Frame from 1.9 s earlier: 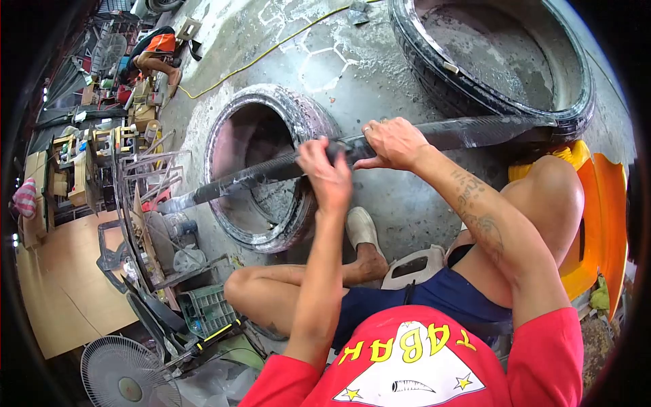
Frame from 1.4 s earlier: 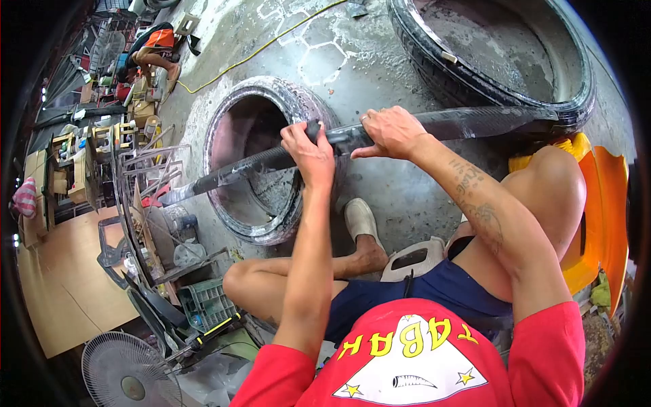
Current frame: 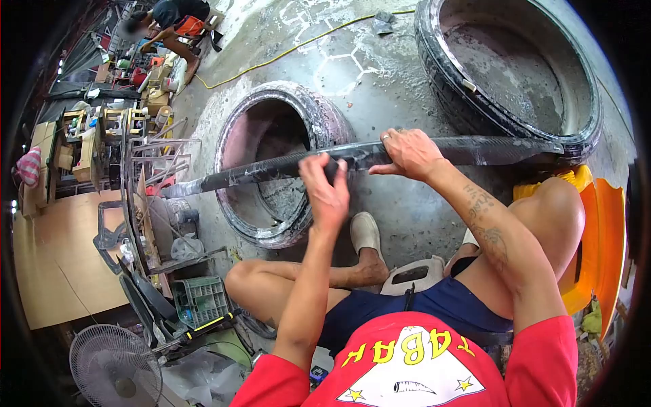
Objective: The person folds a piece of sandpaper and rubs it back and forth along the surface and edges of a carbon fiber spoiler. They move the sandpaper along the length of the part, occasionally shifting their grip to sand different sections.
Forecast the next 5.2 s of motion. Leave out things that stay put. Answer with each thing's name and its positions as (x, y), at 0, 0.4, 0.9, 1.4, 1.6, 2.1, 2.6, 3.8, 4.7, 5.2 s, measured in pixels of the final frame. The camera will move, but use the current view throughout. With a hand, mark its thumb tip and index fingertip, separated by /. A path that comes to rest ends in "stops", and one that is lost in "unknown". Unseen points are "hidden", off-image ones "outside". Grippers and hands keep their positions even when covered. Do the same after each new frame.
long carbon fiber spoiler: (364, 156) (362, 155) (363, 156) (357, 156) (349, 159) (352, 156) (347, 151) (353, 163) (372, 162) (377, 161)
black sandpaper wrapped around a block: (332, 169) (330, 152) (346, 162) (368, 169) (316, 170) (320, 163) (319, 160) (324, 179) (350, 165) (359, 163)
left hand: (342, 163)/(327, 158) (335, 152)/(324, 142) (352, 162)/(344, 149) (372, 170)/(363, 155) (325, 166)/(312, 158) (327, 159)/(312, 151) (326, 156)/(313, 146) (333, 177)/(317, 165) (356, 162)/(344, 153) (368, 162)/(355, 151)
right hand: (371, 173)/(392, 143) (373, 174)/(392, 145) (371, 173)/(391, 144) (373, 173)/(391, 143) (372, 176)/(391, 145) (368, 170)/(371, 134) (368, 167)/(348, 156) (386, 177)/(385, 150) (386, 176)/(389, 149) (387, 178)/(391, 153)

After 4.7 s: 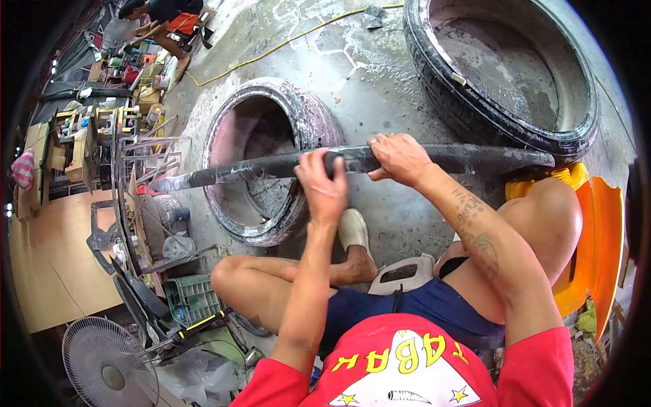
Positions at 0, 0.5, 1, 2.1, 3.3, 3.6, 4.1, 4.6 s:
long carbon fiber spoiler: (356, 159) (361, 158) (364, 159) (360, 159) (340, 162) (347, 161) (351, 161) (346, 161)
black sandpaper wrapped around a block: (333, 163) (342, 160) (347, 156) (342, 156) (302, 167) (339, 166) (315, 165) (315, 168)
left hand: (339, 159)/(326, 150) (351, 159)/(337, 148) (356, 155)/(341, 146) (351, 152)/(336, 145) (311, 162)/(295, 152) (346, 163)/(333, 150) (325, 160)/(311, 154) (323, 162)/(307, 154)

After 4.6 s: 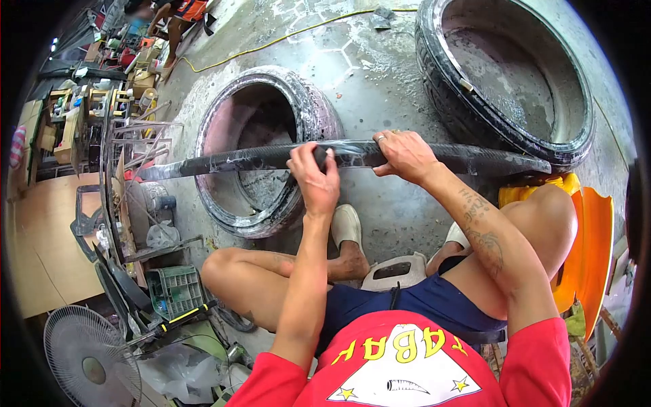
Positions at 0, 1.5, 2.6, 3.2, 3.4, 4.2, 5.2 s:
long carbon fiber spoiler: (351, 154) (359, 138) (381, 165) (388, 164) (388, 164) (379, 167) (389, 161)
black sandpaper wrapped around a block: (321, 158) (265, 175) (374, 164) (376, 163) (376, 163) (367, 159) (405, 171)
small white piece of soap: (466, 84) (466, 84) (467, 84) (529, 131) (521, 136) (476, 100) (473, 100)
left hand: (330, 152)/(315, 142) (271, 172)/(260, 152) (379, 172)/(374, 152) (380, 169)/(374, 152) (379, 170)/(373, 154) (374, 166)/(366, 148) (390, 146)/(402, 140)
right hand: (376, 171)/(382, 142) (414, 160)/(425, 139) (462, 90)/(465, 81) (528, 136)/(534, 138) (522, 139)/(528, 137) (472, 102)/(480, 89) (549, 238)/(543, 232)

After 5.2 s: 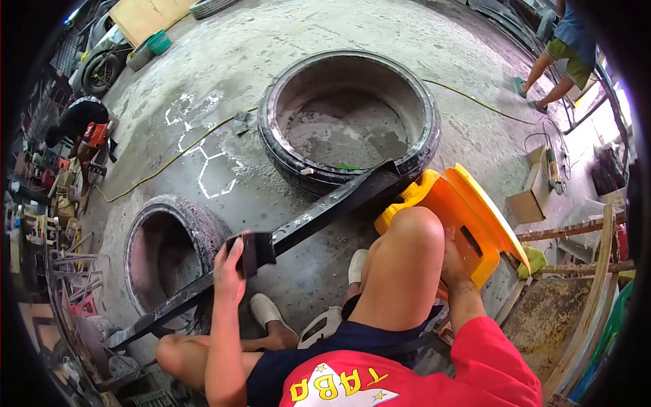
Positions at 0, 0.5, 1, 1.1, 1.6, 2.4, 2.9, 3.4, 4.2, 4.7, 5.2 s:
long carbon fiber spoiler: (271, 246) (254, 260) stops
black sandpaper wrapped around a block: (255, 252) (325, 171) (240, 210) (229, 220) (209, 227) (215, 241) (216, 243) (213, 242) (210, 233) (200, 233) (197, 231)
left hand: (238, 241)/(247, 233) (309, 156)/(327, 158) (221, 200)/(228, 195) (210, 209)/(220, 208) (178, 227)/(195, 224) (195, 233)/(205, 225) (190, 232)/(210, 224) (184, 231)/(204, 227) (199, 230)/(211, 223) (208, 234)/(207, 228) (204, 227)/(205, 224)
right hand: (441, 230)/(433, 229) (329, 167)/(330, 187) (244, 210)/(259, 202) (235, 217)/(249, 210) (226, 217)/(238, 212) (216, 231)/(221, 225) (215, 234)/(214, 221) (215, 234)/(210, 223) (215, 228)/(218, 223) (215, 239)/(216, 216) (437, 224)/(436, 229)

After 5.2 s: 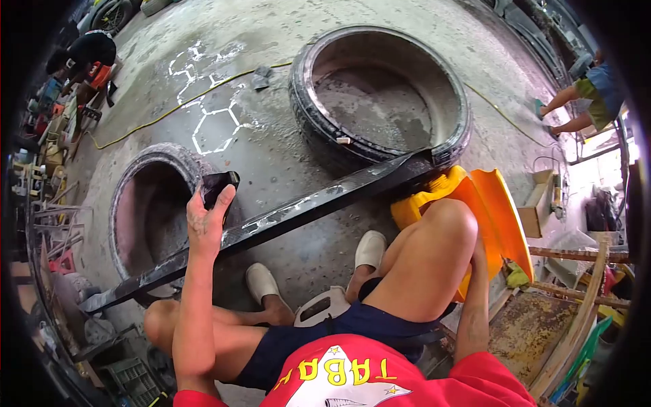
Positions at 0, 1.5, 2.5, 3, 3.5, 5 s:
long carbon fiber spoiler: (280, 219) (270, 226) (293, 215) (312, 204) (311, 203) (301, 210)
black sandpaper wrapped around a block: (219, 188) (284, 216) (350, 186) (390, 169) (400, 164) (370, 180)
left hand: (230, 185)/(227, 181) (291, 223)/(292, 203) (343, 196)/(355, 176) (392, 177)/(394, 160) (402, 172)/(406, 156) (368, 186)/(377, 167)
right hand: (460, 220)/(456, 224) (425, 129)/(417, 147) (425, 132)/(416, 148) (433, 130)/(416, 151) stops

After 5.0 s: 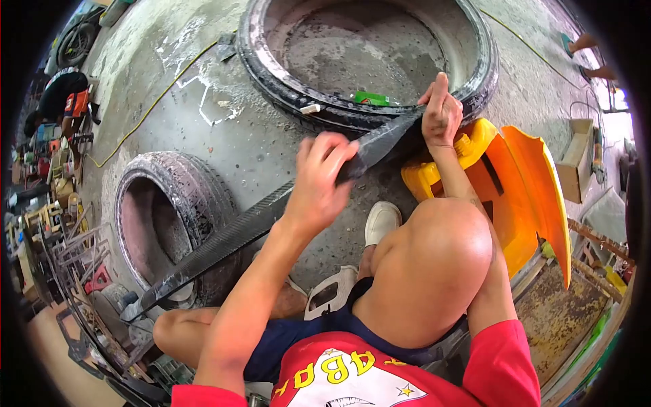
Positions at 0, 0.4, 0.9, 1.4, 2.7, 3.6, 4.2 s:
long carbon fiber spoiler: (283, 201) (296, 191) (298, 191) (294, 192) (287, 197) (273, 214) (296, 196)
black sandpaper wrapped around a block: (348, 168) (342, 183) (356, 173) (360, 155) (350, 153) (320, 185) (358, 177)
left hand: (348, 175)/(353, 148) (346, 186)/(350, 162) (358, 176)/(365, 154) (359, 168)/(364, 143) (357, 158)/(355, 138) (328, 192)/(321, 165) (343, 190)/(370, 163)
right hand: (442, 75)/(422, 103) (442, 75)/(422, 102) (437, 76)/(421, 102) (442, 77)/(423, 103) (438, 75)/(421, 103) (417, 87)/(425, 97) (429, 87)/(426, 99)

